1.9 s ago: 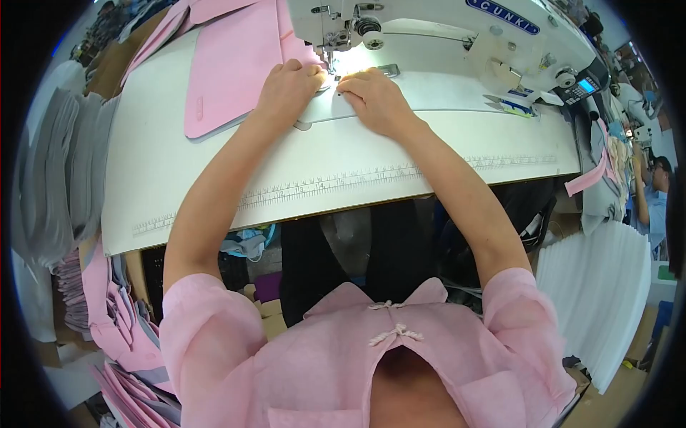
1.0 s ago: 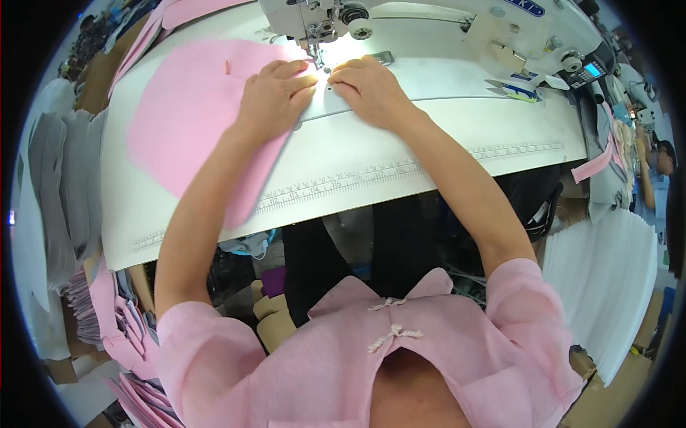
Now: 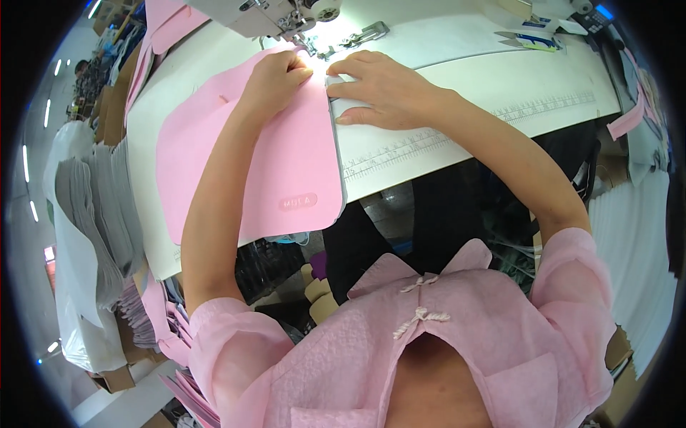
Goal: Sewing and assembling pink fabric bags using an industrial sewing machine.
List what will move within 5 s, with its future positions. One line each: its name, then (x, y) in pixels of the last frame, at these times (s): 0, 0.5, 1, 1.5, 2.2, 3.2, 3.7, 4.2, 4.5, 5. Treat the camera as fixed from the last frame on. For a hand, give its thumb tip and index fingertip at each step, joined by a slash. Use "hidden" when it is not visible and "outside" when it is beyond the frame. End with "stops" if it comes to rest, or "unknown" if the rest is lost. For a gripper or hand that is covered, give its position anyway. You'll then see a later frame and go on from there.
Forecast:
left hand: (306, 69)/(297, 73) (315, 78)/(312, 76) (321, 65)/(316, 60) (348, 140)/(332, 119) (318, 172)/(323, 166) (321, 173)/(324, 165) (314, 175)/(316, 165) (318, 171)/(321, 160) (322, 176)/(322, 168) (302, 125)/(301, 119)
right hand: (342, 113)/(328, 88) (349, 110)/(336, 85) (353, 92)/(340, 72) (375, 123)/(363, 110) (377, 150)/(369, 143) (369, 131)/(354, 126) (370, 129)/(347, 126) (365, 125)/(348, 122) (357, 129)/(343, 123) (369, 133)/(353, 124)

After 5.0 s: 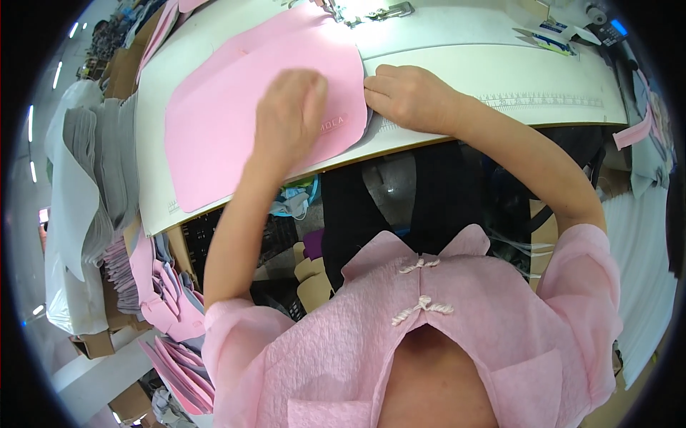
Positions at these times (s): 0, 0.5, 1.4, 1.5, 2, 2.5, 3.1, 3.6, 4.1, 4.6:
left hand: (320, 85)/(319, 81) (322, 31)/(300, 23) (314, 19)/(300, 4) (315, 31)/(304, 18) (346, 117)/(356, 101) (348, 118)/(352, 103) (353, 118)/(361, 107) (351, 121)/(362, 108) (343, 110)/(352, 100) (344, 111)/(351, 102)
right hand: (383, 104)/(368, 93) (387, 105)/(373, 95) (381, 89)/(369, 81) (380, 87)/(368, 79) (388, 81)/(373, 77) (389, 125)/(376, 98) (390, 138)/(374, 114) (398, 127)/(392, 108) (399, 127)/(384, 99) (396, 135)/(380, 108)

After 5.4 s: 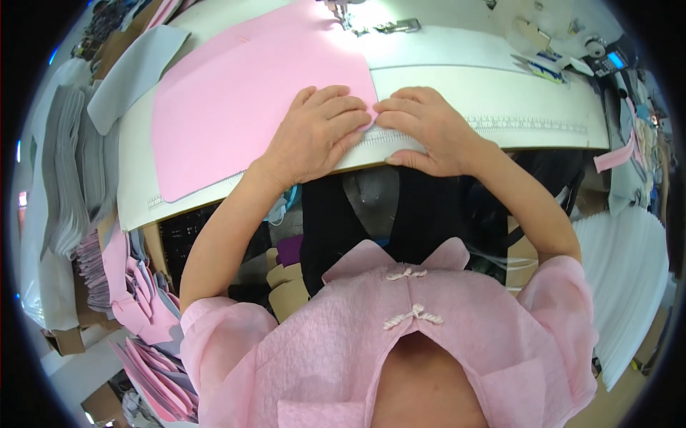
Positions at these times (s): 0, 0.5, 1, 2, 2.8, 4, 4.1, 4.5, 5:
pink fabric bag panel with gray lining: (259, 94) (240, 60) (233, 53) (224, 83) (223, 86) (231, 73) (230, 79) (228, 88) (233, 85)
left hand: (355, 130)/(363, 116) (338, 72)/(342, 65) (337, 41)/(338, 34) (289, 61)/(302, 57) (301, 64)/(305, 51) (325, 51)/(337, 46) stops
right hand: (393, 156)/(381, 120) (365, 94)/(356, 68) (359, 64)/(356, 44) (350, 64)/(335, 56) (333, 55)/(328, 49) (311, 113)/(321, 79) (314, 114)/(324, 80) (333, 99)/(344, 69) (322, 112)/(340, 70)

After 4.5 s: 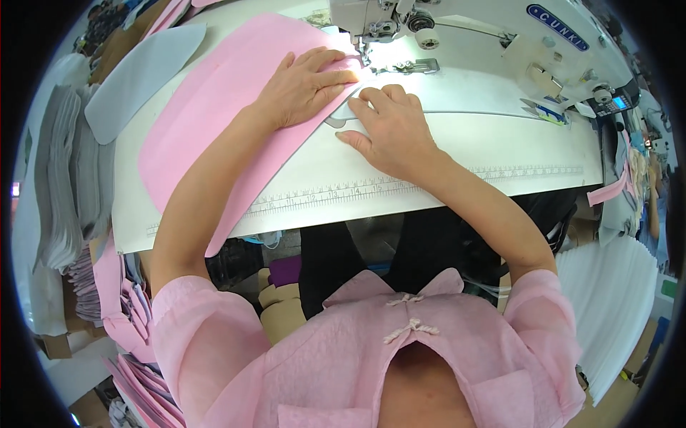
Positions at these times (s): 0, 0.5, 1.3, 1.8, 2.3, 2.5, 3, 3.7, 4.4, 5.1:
pink fabric bag panel with gray lining: (236, 112) (243, 110) (241, 111) (249, 145) (272, 169) (275, 169) (276, 173) (305, 183) (297, 199) (298, 202)
left hand: (341, 86)/(348, 77) (338, 86)/(347, 78) (341, 87)/(349, 79) (348, 87)/(351, 76) (349, 82)/(348, 74) (342, 78)/(341, 70) (337, 91)/(336, 71) (366, 303)/(382, 208) (331, 273)/(345, 242) (334, 268)/(354, 249)
right hand: (345, 135)/(358, 103) (334, 149)/(355, 104) (337, 147)/(355, 99) (362, 119)/(361, 89) (368, 138)/(364, 109) (358, 191)/(352, 149) (355, 211)/(350, 163) (395, 234)/(395, 206) (366, 247)/(365, 254) (374, 240)/(365, 253)

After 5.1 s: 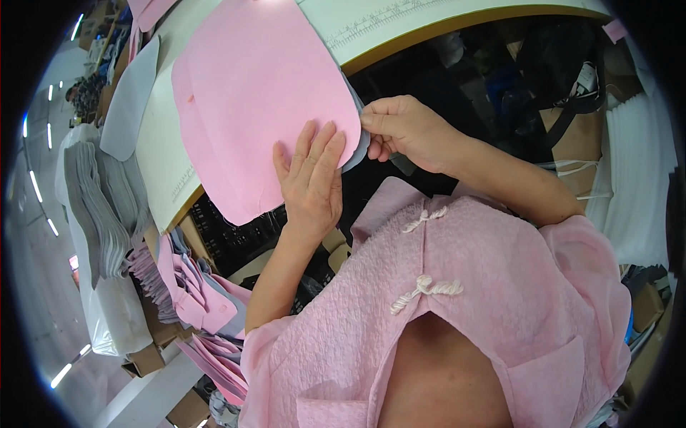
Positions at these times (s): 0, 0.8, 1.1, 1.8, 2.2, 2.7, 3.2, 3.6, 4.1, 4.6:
pink fabric bag panel with gray lining: (264, 107) (262, 109) (263, 109) (260, 99) (264, 99) (268, 106) (268, 112) (268, 112) (263, 102) (254, 71)
left hand: (333, 162)/(340, 132) (337, 158)/(342, 139) (338, 155)/(341, 141) (342, 153)/(339, 144) (342, 152)/(345, 146) (347, 149)/(351, 142) (352, 153)/(355, 139) (355, 149)/(358, 138) (372, 156)/(359, 143) (323, 29)/(291, 10)
right hand: (357, 116)/(356, 134) (357, 126)/(358, 135) (353, 132)/(352, 136) (345, 121)/(354, 142) (338, 110)/(345, 127) (369, 112)/(358, 85) (366, 134)/(362, 139) (374, 128)/(371, 138) (392, 136)/(376, 122) (371, 75)/(354, 68)

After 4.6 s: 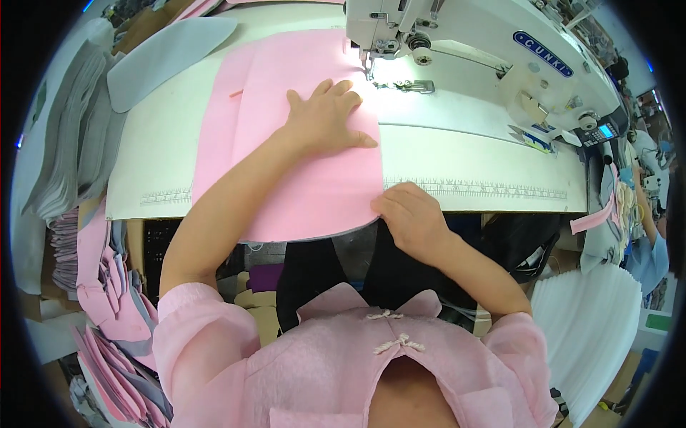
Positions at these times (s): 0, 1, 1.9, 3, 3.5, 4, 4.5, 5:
pink fabric bag panel with gray lining: (292, 139) (311, 60) (297, 67) (291, 53) (305, 66) (277, 47) (298, 48) (287, 54)
gray fabric lining piece: (166, 56) (166, 56) (173, 84) (165, 99) stops
white foam sheet: hidden hidden hidden (605, 348) (581, 297) (456, 154) (309, 212) (340, 201)
left hand: (366, 140)/(351, 101) (340, 53)/(333, 42) (135, 111)/(135, 110) (240, 111)/(247, 77) (239, 107)/(249, 80) (246, 74)/(239, 52) (233, 71)/(232, 60) (220, 101)/(221, 83)
right hand: (384, 212)/(378, 203) (392, 96)/(388, 92) (386, 105)/(380, 100) (612, 337)/(617, 345) unknown

